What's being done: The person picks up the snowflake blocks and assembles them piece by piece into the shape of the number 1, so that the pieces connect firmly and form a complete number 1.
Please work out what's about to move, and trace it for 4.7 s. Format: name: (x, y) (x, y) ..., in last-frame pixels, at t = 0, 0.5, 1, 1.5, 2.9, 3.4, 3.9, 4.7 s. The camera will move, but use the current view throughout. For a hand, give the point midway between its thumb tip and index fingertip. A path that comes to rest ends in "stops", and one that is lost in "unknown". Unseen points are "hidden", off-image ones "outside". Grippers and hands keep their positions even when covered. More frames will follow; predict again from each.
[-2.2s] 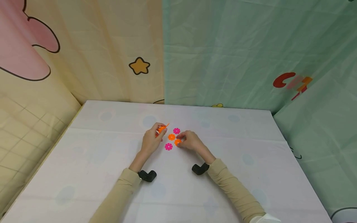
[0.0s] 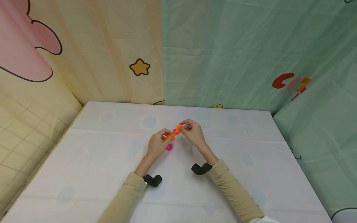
chain of linked snowflake blocks: (167, 136) (169, 136) (169, 135) (170, 135) (168, 136) (166, 138) (159, 135) (155, 135)
orange snowflake block: (179, 128) (179, 130) (180, 128) (181, 128) (177, 129) (174, 132) (166, 130) (161, 130)
left hand: (171, 135) (173, 135) (174, 134) (175, 134) (172, 133) (171, 135) (163, 133) (159, 133)
right hand: (178, 127) (178, 128) (179, 126) (180, 126) (177, 128) (174, 130) (172, 138) (167, 147)

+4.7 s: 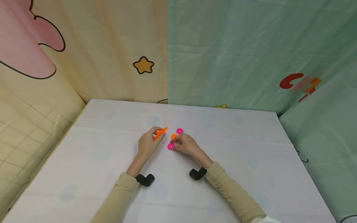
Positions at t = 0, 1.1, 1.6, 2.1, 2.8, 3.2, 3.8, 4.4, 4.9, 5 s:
chain of linked snowflake blocks: (158, 134) (163, 138) (167, 137) (170, 135) (172, 135) (171, 135) (173, 135) (174, 136) stops
orange snowflake block: (165, 129) (169, 135) (174, 134) (177, 132) (179, 131) (179, 132) (181, 133) stops
pink snowflake block: (171, 146) (177, 144) (183, 138) (185, 129) (185, 127) (184, 129) (186, 129) (186, 131) stops
left hand: (162, 133) (170, 135) (173, 136) (176, 134) (177, 133) (177, 135) (179, 135) (179, 136) stops
right hand: (170, 146) (176, 145) (182, 138) (183, 128) (184, 126) (182, 126) (185, 127) (185, 129) stops

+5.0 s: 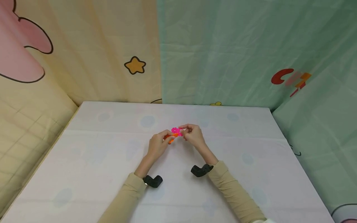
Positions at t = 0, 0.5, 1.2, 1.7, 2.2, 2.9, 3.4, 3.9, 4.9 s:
chain of linked snowflake blocks: (167, 138) (167, 137) (166, 137) (165, 139) (159, 136) (159, 133) (159, 133) (160, 134) (163, 135)
orange snowflake block: (175, 135) (176, 135) (172, 134) (170, 134) (164, 131) (162, 130) (163, 130) (163, 131) (166, 133)
pink snowflake block: (180, 133) (180, 132) (176, 131) (174, 130) (168, 127) (166, 128) (167, 128) (167, 128) (171, 130)
pink snowflake block: (175, 130) (175, 130) (175, 130) (175, 130) (175, 130) (174, 130) (175, 129) (177, 131) (184, 133)
left hand: (172, 138) (173, 137) (172, 135) (171, 135) (165, 132) (164, 131) (165, 130) (166, 130) (169, 132)
right hand: (179, 130) (179, 130) (176, 129) (175, 127) (176, 126) (171, 128) (171, 130) (174, 131) (184, 133)

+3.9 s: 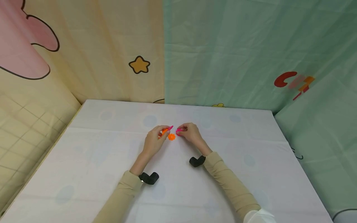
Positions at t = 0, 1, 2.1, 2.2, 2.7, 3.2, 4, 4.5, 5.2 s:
chain of linked snowflake blocks: (162, 133) (166, 134) (168, 132) (168, 132) (169, 133) (169, 133) (168, 133) (167, 134) (161, 133)
pink snowflake block: (179, 131) (186, 133) (184, 122) (184, 122) (182, 122) (181, 123) (178, 125) (177, 126) (171, 124)
right hand: (176, 131) (186, 133) (184, 121) (183, 120) (181, 119) (180, 121) (178, 122) (178, 123) (176, 125)

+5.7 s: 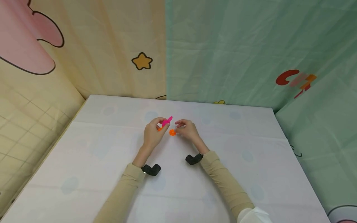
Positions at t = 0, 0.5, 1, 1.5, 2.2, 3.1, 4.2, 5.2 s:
chain of linked snowflake blocks: (160, 129) (159, 130) (160, 130) (162, 129) (164, 129) (168, 130) (170, 130) (172, 136)
pink snowflake block: (165, 123) (166, 123) (166, 123) (167, 123) (170, 124) (173, 126) (174, 126) (177, 125)
pink snowflake block: (170, 119) (170, 119) (170, 120) (172, 120) (174, 121) (177, 123) (179, 123) (180, 121)
orange snowflake block: (172, 132) (172, 132) (173, 132) (179, 130) (184, 123) (183, 119) (182, 120) (184, 117)
left hand: (166, 122) (167, 123) (168, 123) (169, 123) (171, 124) (175, 125) stops
right hand: (174, 127) (171, 131) (172, 132) (177, 129) (182, 120) (182, 115) (181, 117) (183, 115)

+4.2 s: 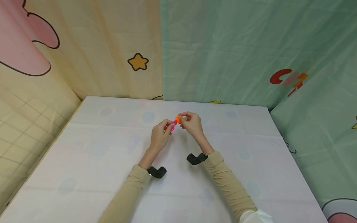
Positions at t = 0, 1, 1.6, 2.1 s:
chain of linked snowflake blocks: (167, 129) (169, 135) (174, 132) (177, 131)
pink snowflake block: (171, 126) (173, 124) (180, 122) (179, 121)
pink snowflake block: (175, 123) (177, 120) (182, 117) (181, 116)
orange snowflake block: (178, 119) (180, 116) (185, 113) (183, 113)
left hand: (173, 125) (174, 123) (173, 132) (175, 132)
right hand: (177, 117) (179, 114) (185, 112) (183, 116)

